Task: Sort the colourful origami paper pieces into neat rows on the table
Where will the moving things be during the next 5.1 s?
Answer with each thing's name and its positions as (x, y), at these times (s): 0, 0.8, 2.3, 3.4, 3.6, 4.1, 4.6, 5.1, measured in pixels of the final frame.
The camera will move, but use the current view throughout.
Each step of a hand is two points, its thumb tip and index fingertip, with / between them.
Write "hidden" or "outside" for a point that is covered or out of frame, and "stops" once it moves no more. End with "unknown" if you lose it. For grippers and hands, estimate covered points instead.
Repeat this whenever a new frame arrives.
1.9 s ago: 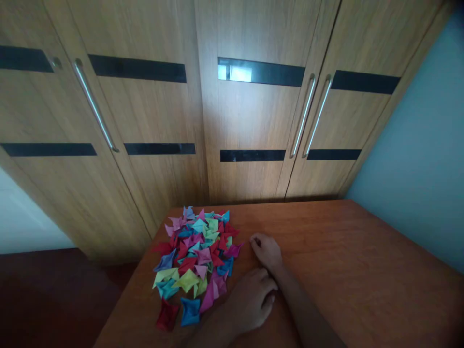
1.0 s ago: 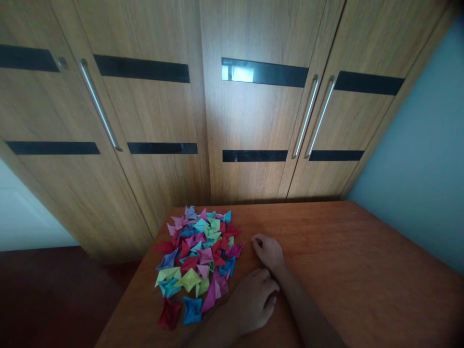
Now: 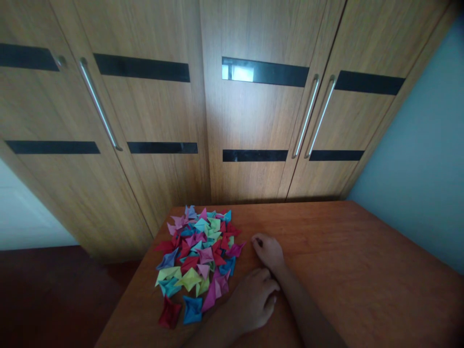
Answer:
left hand: (275, 300)/(282, 296) (275, 300)/(281, 297) (275, 300)/(282, 297) (275, 299)/(282, 296) (275, 302)/(282, 297) (274, 298)/(282, 295) (223, 295)/(229, 283) (216, 293)/(224, 287)

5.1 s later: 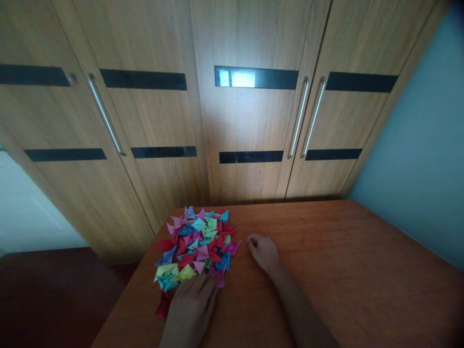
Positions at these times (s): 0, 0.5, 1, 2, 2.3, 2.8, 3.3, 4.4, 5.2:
light pink origami piece: (218, 277) (222, 257) (243, 246) (247, 211) stops
magenta origami piece: (232, 247) (232, 247) (232, 247) (232, 247) (232, 247) (232, 247) (233, 250) (222, 257) (239, 245)
left hand: (210, 288)/(218, 283) (216, 268)/(218, 266) (236, 250)/(242, 248) (248, 211)/(246, 213) (249, 212)/(246, 209) (248, 211)/(247, 211) (229, 233)/(233, 224) (214, 267)/(216, 253) (231, 247)/(236, 247)
right hand: (251, 240)/(248, 244) (249, 236)/(245, 238) (248, 234)/(247, 238) (251, 239)/(247, 239) (251, 239)/(247, 239) (251, 239)/(247, 239) (243, 249)/(235, 245) (229, 250)/(229, 254) (245, 234)/(242, 238)

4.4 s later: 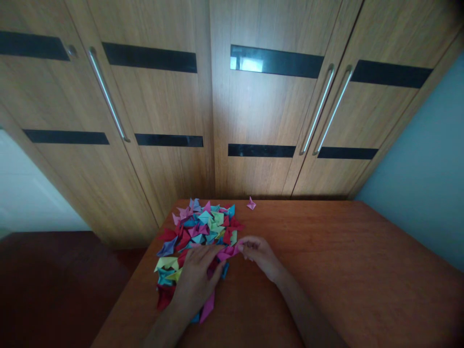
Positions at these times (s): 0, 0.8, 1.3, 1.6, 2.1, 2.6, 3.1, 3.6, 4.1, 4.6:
magenta origami piece: (229, 252) (247, 241) (263, 200) (262, 202) stops
blue origami piece: (195, 316) (195, 316) (195, 316) (195, 316) (195, 316) (195, 316) (195, 316) (195, 316) (194, 309) (210, 302)
left hand: (222, 262)/(224, 248) (242, 244)/(247, 244) (263, 199)/(264, 203) (263, 203)/(263, 208) (263, 205)/(262, 208) (261, 206)/(261, 208) (261, 205)/(260, 206) (221, 246)/(224, 241) (189, 314)/(191, 292) (192, 299)/(202, 280)
right hand: (239, 246)/(237, 250) (255, 231)/(251, 234) (258, 233)/(253, 233) (258, 234)/(252, 233) (258, 234)/(252, 234) (257, 234)/(252, 234) (257, 234)/(252, 234) (257, 235)/(253, 238) (254, 239)/(252, 242) (251, 240)/(247, 241)

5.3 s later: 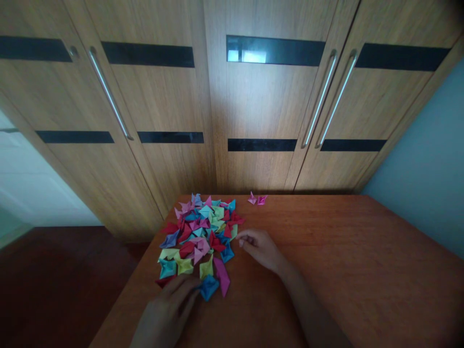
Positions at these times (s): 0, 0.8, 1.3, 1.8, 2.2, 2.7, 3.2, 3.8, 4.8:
blue origami piece: (209, 287) (255, 232) (276, 199) (273, 198) stops
left hand: (194, 290)/(203, 284) (245, 234)/(250, 234) (273, 201)/(273, 204) unknown
right hand: (240, 242)/(235, 241) (262, 223)/(260, 226) (275, 219)/(271, 220) (273, 220)/(269, 221) (273, 220)/(269, 222) (272, 220)/(269, 222) (272, 220)/(270, 222) (273, 221)/(269, 222) (247, 239)/(244, 243)

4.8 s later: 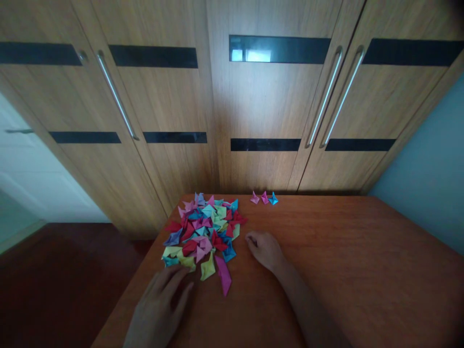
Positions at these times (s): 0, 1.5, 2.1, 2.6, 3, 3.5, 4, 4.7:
red origami piece: hidden (188, 261) (256, 229) (280, 201) (286, 196) (284, 197) stops
yellow origami piece: (188, 262) (188, 262) (188, 262) (188, 262) (188, 262) (188, 262) (188, 262) (199, 258)
left hand: (188, 285)/(190, 271) (182, 272)/(184, 266) (249, 231)/(255, 229) (276, 205)/(279, 206) (286, 197)/(287, 200) (289, 202)/(287, 197) (284, 196)/(285, 196) (194, 266)/(199, 256)
right hand: (249, 239)/(246, 243) (249, 232)/(245, 236) (263, 222)/(261, 216) (285, 213)/(282, 211) (274, 222)/(268, 217) (274, 221)/(269, 222) (274, 223)/(267, 219) (242, 248)/(234, 249)

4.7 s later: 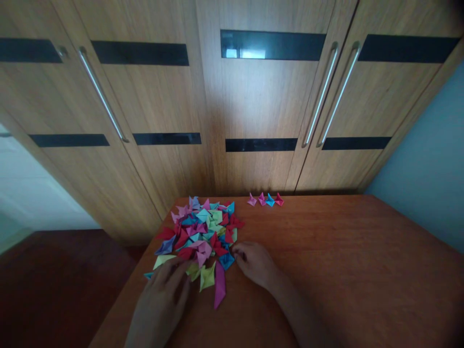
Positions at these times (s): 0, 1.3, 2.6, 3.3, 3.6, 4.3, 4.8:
yellow origami piece: (193, 271) (240, 238) (288, 199) stops
yellow origami piece: (207, 276) (207, 276) (207, 276) (207, 276) (207, 278) (225, 255) (253, 234)
left hand: (188, 278)/(193, 266) (228, 247)/(235, 239) (233, 256)/(244, 250) (204, 259)/(208, 251) (205, 291)/(205, 279) (212, 260)/(217, 256) (238, 240)/(245, 230)
right hand: (239, 255)/(232, 256) (247, 238)/(246, 240) (290, 204)/(294, 206) (289, 220)/(288, 220) (288, 225)/(285, 225) (273, 225)/(271, 227) (262, 234)/(261, 236)

